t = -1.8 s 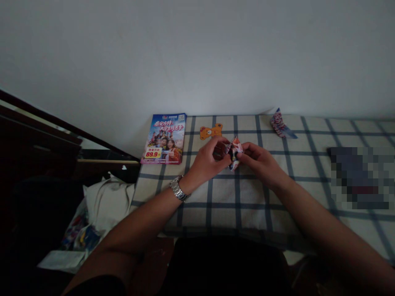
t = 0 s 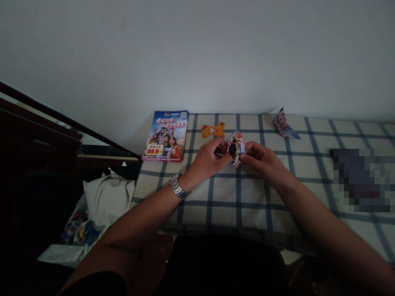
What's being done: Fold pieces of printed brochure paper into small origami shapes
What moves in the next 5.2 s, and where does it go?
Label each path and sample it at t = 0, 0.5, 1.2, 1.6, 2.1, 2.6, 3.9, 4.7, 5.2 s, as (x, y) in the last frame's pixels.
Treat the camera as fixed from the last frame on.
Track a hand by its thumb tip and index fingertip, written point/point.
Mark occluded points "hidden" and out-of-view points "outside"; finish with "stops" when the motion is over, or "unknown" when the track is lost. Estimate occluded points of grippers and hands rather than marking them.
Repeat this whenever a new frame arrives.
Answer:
left hand: (230, 156)/(225, 154) (232, 157)/(228, 154) (231, 151)/(226, 156) (234, 151)/(229, 156) (232, 151)/(228, 158) (231, 148)/(227, 153) (223, 141)/(223, 138) stops
right hand: (240, 157)/(241, 155) (242, 153)/(241, 153) (240, 157)/(237, 156) (240, 156)/(239, 157) (238, 158)/(236, 158) (241, 155)/(239, 152) (245, 151)/(248, 148) (279, 133)/(281, 128) (285, 134)/(290, 129)

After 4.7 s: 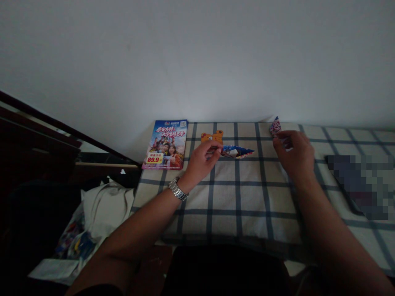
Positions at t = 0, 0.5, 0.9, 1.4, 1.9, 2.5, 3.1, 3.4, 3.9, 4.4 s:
folded brochure paper boat: (236, 151) (237, 153) (237, 153) (236, 154) (234, 154) (231, 164) (236, 158) (241, 153) stops
purple patterned paper boat: (276, 127) (278, 132) (273, 133) (247, 142) (248, 154) (238, 164) (228, 167) (232, 161) stops
left hand: (222, 151)/(222, 149) (222, 150)/(221, 149) (222, 149)/(221, 148) (222, 150)/(222, 148) (223, 151)/(223, 150) (227, 155)/(228, 149) (229, 157)/(235, 148) (226, 160)/(232, 149) (231, 164)/(231, 156) (232, 164)/(231, 156)
right hand: (275, 140)/(277, 136) (281, 141)/(286, 137) (280, 142)/(281, 138) (261, 151)/(259, 148) (253, 158)/(249, 155) (248, 164)/(244, 157) (242, 170)/(239, 171) (246, 165)/(243, 166) (247, 163)/(246, 160) (248, 163)/(245, 159)

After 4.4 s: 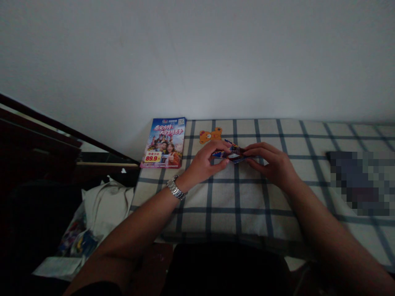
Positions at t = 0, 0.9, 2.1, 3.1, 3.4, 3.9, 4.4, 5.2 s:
folded brochure paper boat: (239, 150) (248, 137) (246, 138) (246, 140) (246, 140) (247, 141) (243, 142) (239, 144)
purple patterned paper boat: (231, 157) (239, 153) stops
left hand: (230, 162)/(230, 153) (225, 152)/(230, 143) (222, 155)/(222, 152) stops
right hand: (247, 160)/(244, 157) (261, 145)/(262, 145) (260, 147)/(261, 144) (260, 148)/(262, 145) (260, 147)/(262, 145) (261, 147)/(262, 146) (258, 151)/(257, 149) (255, 153)/(255, 152)

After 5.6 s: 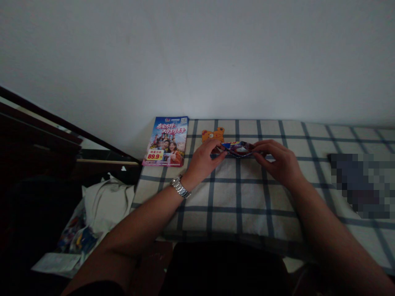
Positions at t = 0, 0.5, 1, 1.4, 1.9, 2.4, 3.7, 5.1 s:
left hand: (224, 154)/(222, 148) (224, 153)/(223, 151) (225, 153)/(230, 145) (225, 152)/(228, 144) (225, 152)/(229, 145) (224, 151)/(227, 145) (233, 165)/(235, 147) (233, 166)/(236, 154)
right hand: (255, 155)/(254, 154) (254, 154)/(252, 154) (254, 153)/(251, 151) (258, 149)/(254, 145) (258, 149)/(254, 146) (255, 153)/(250, 144) (245, 164)/(241, 151) (243, 166)/(240, 155)

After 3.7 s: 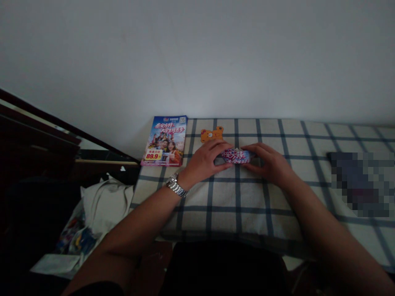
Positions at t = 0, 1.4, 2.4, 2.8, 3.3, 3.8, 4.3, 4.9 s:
left hand: (232, 165)/(234, 147) (233, 165)/(235, 153) (232, 162)/(233, 149) (230, 157)/(229, 151) (228, 152)/(229, 149) stops

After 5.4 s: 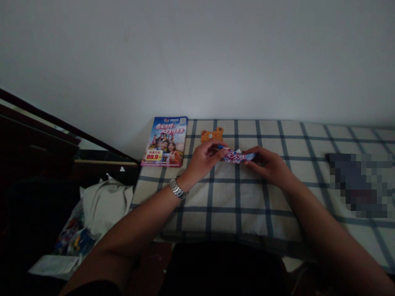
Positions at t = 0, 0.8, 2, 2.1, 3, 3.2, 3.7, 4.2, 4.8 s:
folded brochure paper boat: (238, 151) (259, 128) hidden hidden hidden hidden hidden hidden hidden
purple patterned paper boat: (236, 157) (259, 131) (283, 127) stops
colorful printed brochure sheet: (167, 141) (167, 141) (167, 141) (167, 141) (167, 141) (167, 141) (165, 142) (166, 142) (194, 151)
left hand: (229, 152)/(227, 148) (223, 149)/(224, 147) (223, 153)/(225, 153) (223, 153)/(225, 153) (222, 159)/(224, 157) (200, 160)/(203, 157) (171, 169)/(174, 157) (167, 163)/(170, 159) (199, 169)/(201, 167)
right hand: (244, 164)/(242, 155) (267, 140)/(270, 139) (293, 133)/(299, 128) (294, 133)/(299, 127) (251, 152)/(249, 146) stops

